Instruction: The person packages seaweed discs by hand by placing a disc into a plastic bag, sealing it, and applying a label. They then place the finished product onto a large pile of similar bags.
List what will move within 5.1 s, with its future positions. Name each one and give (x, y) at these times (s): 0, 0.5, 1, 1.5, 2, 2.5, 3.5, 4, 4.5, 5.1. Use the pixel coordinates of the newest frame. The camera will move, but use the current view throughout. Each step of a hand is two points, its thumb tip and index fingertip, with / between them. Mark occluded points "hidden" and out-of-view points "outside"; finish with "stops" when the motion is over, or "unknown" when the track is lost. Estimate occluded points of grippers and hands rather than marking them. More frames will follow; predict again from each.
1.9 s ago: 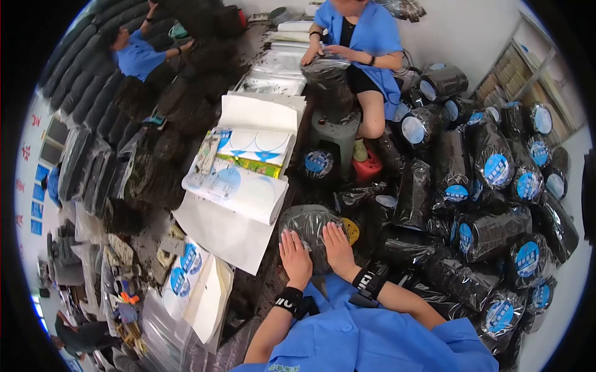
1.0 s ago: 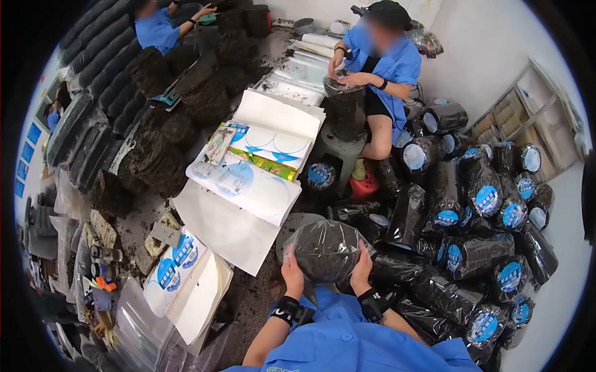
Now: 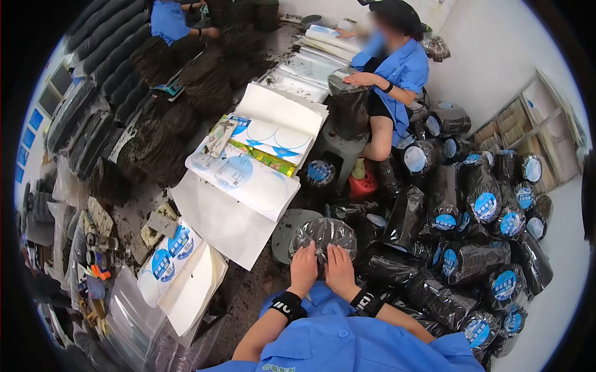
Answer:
plastic-wrapped seaweed package: (323, 244) (319, 245) (314, 243) (311, 244) (313, 246) (315, 245) (323, 244) (332, 243) (328, 262) outside
round blue label: (163, 265) (163, 265) (163, 265) (162, 264) (161, 261) (201, 261) (326, 248) (333, 246) (324, 263) outside
left hand: (313, 259)/(311, 244) (314, 265)/(315, 248) (197, 270)/(197, 267) (171, 279)/(168, 273) (166, 275)/(165, 273) (201, 252)/(198, 241) (331, 251)/(332, 246) (341, 263)/(347, 238) (315, 238)/(315, 236) (363, 289)/(363, 288)
right hand: (327, 264)/(330, 247) (322, 267)/(323, 249) (320, 263)/(320, 246) (317, 264)/(317, 247) (316, 265)/(318, 248) (313, 265)/(318, 250) (313, 272)/(316, 258) (348, 263)/(358, 260) (350, 273)/(358, 270) outside

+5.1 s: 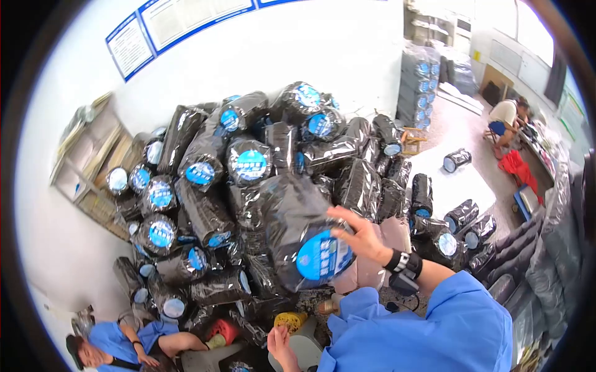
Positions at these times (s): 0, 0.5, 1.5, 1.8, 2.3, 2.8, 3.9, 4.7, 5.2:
plastic-wrapped seaweed package: (303, 232) (406, 130) hidden hidden hidden hidden hidden hidden hidden
round blue label: (325, 255) (412, 137) hidden hidden hidden hidden hidden hidden hidden
left hand: (274, 331)/(276, 327) (273, 333)/(273, 331) outside outside outside outside outside unknown
right hand: (334, 233)/(331, 213) (430, 132)/(435, 128) outside outside outside outside outside outside unknown

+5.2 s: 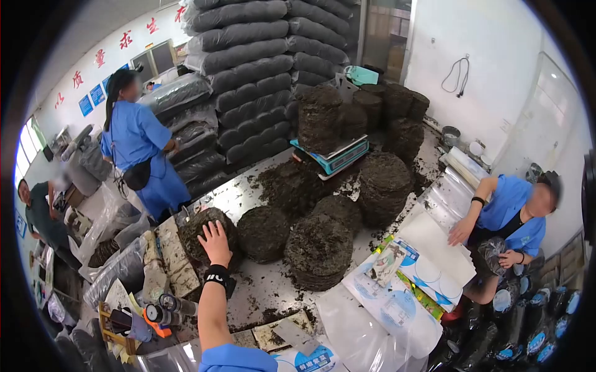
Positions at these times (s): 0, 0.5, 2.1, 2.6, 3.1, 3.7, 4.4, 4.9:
clear plastic bag: (379, 357) (367, 344) hidden hidden outside hidden hidden outside
bunch of dark seaweed discs: (207, 254) (211, 276) hidden hidden hidden outside (437, 337) (439, 363)
bunch of dark seaweed discs: (212, 261) (215, 282) hidden hidden hidden hidden hidden hidden
bunch of dark seaweed discs: (218, 271) (220, 289) hidden hidden hidden hidden hidden hidden
short stack of dark seaweed discs: (224, 279) (226, 295) hidden hidden hidden hidden hidden hidden

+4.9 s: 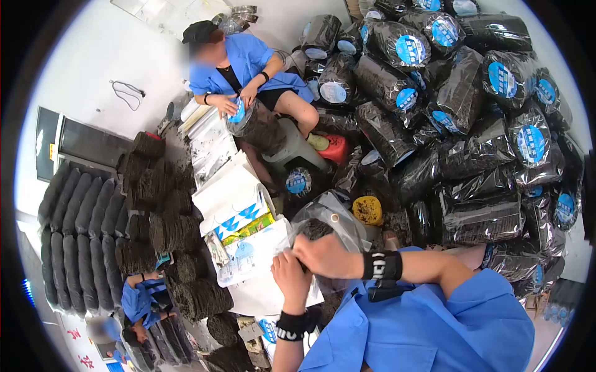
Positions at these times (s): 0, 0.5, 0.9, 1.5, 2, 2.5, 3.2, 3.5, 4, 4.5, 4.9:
clear plastic bag: (326, 228) (343, 240) (351, 240) (333, 240) (303, 301) (271, 347) (307, 301) (325, 275) (331, 238) (331, 241) (321, 235)
bunch of dark seaweed discs: (315, 237) (335, 253) (339, 243) (332, 246) (320, 262) (317, 265) (311, 269) (333, 238) (324, 232) (346, 238) (337, 233)
left hand: (306, 267)/(292, 255) (322, 255)/(309, 264) (331, 249)/(330, 250) (331, 257)/(326, 258) (238, 280)/(229, 276) (114, 316)/(110, 316) (207, 290)/(197, 287) (357, 275)/(351, 272) (319, 246)/(317, 254) (366, 249)/(338, 227) (352, 243)/(335, 220)
right hand: (296, 254)/(301, 248) (311, 297)/(308, 290) (310, 297)/(309, 288) (334, 313)/(329, 304) (313, 335)/(306, 329) (301, 324)/(296, 319) (316, 299)/(317, 298) (334, 325)/(323, 319) (310, 306)/(306, 295) (288, 282)/(287, 274) (304, 268)/(306, 265)

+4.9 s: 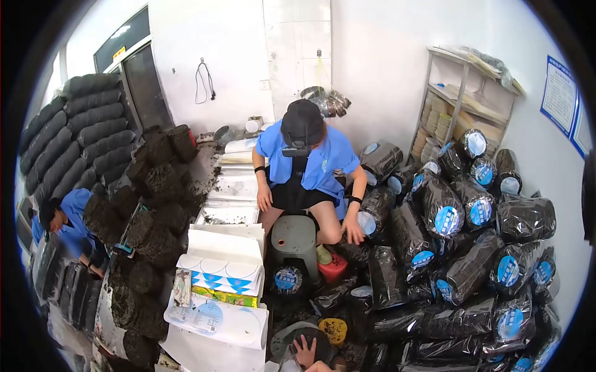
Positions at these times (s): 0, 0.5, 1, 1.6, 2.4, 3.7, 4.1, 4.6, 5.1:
clear plastic bag: (304, 348) (300, 353) outside outside outside outside outside outside outside
bunch of dark seaweed discs: (307, 346) (303, 345) outside outside outside outside outside hidden hidden
thin dark seaweed disc: hidden hidden hidden (133, 348) (101, 350) outside (124, 362) outside (304, 360)
bunch of dark seaweed discs: outside outside outside outside outside outside (127, 365) (212, 367) (300, 358)
left hand: (315, 359)/(312, 335) (315, 355)/(311, 337) outside (146, 362)/(148, 368) (110, 364)/(107, 371) outside outside/(122, 370) outside outside/(294, 358)
right hand: outside outside (256, 371)/(261, 369) (232, 365)/(241, 364) (213, 363)/(220, 362) (218, 371)/(208, 366) (224, 367)/(208, 351) (259, 364)/(240, 345) outside

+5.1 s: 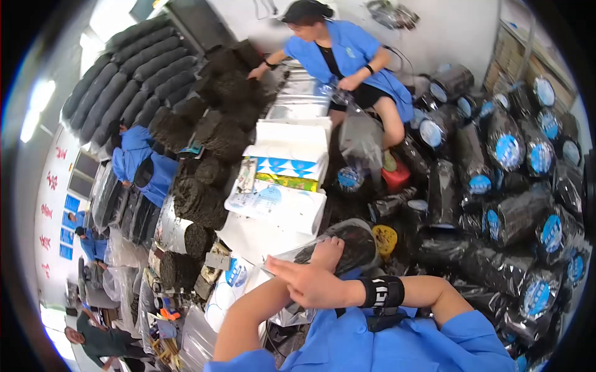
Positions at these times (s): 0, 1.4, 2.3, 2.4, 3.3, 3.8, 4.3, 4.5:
clear plastic bag: (331, 253) (289, 263) (272, 252) (271, 253) (270, 251) (309, 256) (323, 263) (309, 250)
bunch of dark seaweed discs: (345, 247) hidden (287, 262) (287, 264) (288, 254) hidden hidden hidden
bunch of dark seaweed discs: (179, 270) (179, 270) (177, 269) (176, 269) (189, 236) (285, 248) (317, 243) (326, 241)
left hand: (330, 270)/(338, 245) (315, 267)/(321, 260) (171, 277)/(178, 276) (173, 276)/(175, 275) (177, 255)/(188, 246) (268, 267)/(252, 236) (351, 250)/(349, 231) (354, 244)/(350, 227)
right hand: (293, 288)/(270, 263) (296, 251)/(277, 229) (290, 235)/(283, 207) (287, 233)/(283, 207) (275, 223)/(268, 208) (313, 222)/(293, 208) (330, 242)/(309, 228) (331, 226)/(313, 211)

